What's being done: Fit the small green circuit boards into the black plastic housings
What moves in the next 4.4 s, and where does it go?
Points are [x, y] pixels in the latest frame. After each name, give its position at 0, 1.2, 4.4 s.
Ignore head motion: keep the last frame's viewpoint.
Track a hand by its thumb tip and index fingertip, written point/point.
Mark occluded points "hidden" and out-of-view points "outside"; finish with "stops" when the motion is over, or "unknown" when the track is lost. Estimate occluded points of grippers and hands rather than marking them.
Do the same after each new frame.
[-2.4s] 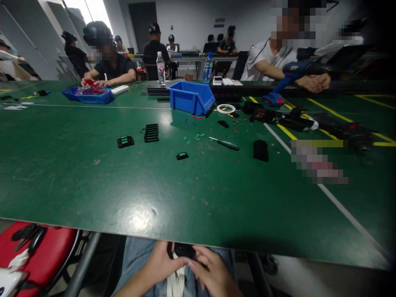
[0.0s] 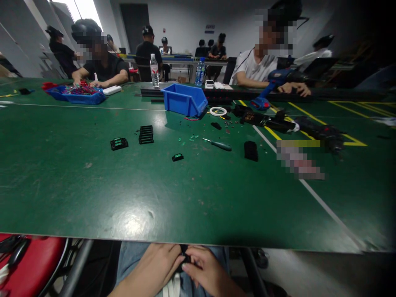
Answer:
glossy black handheld device: [184, 257] [178, 255] [177, 251]
left hand: [180, 257]/[181, 260] [174, 240]/[178, 243] unknown
right hand: [183, 266]/[190, 271] [182, 260]/[179, 254] [182, 250]/[185, 264]

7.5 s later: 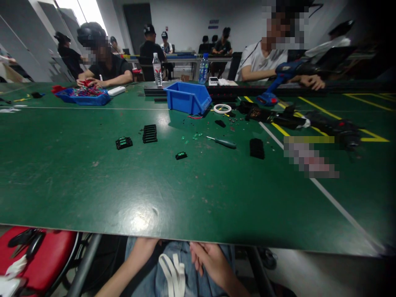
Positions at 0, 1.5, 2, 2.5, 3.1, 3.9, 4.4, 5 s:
right hand: [190, 241]/[192, 258] [109, 272]/[113, 274] [112, 273]/[114, 275] unknown

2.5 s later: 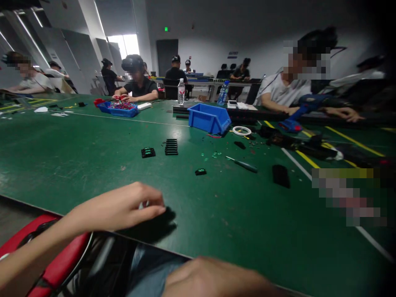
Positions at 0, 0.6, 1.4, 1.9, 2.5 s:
small black housing with green circuit boards: [200, 172] [206, 171] [203, 175] [203, 173] [209, 172]
left hand: [163, 216]/[161, 217] [209, 173]/[204, 170] [207, 176]/[198, 173] [206, 174]/[200, 172] [215, 181]/[214, 175]

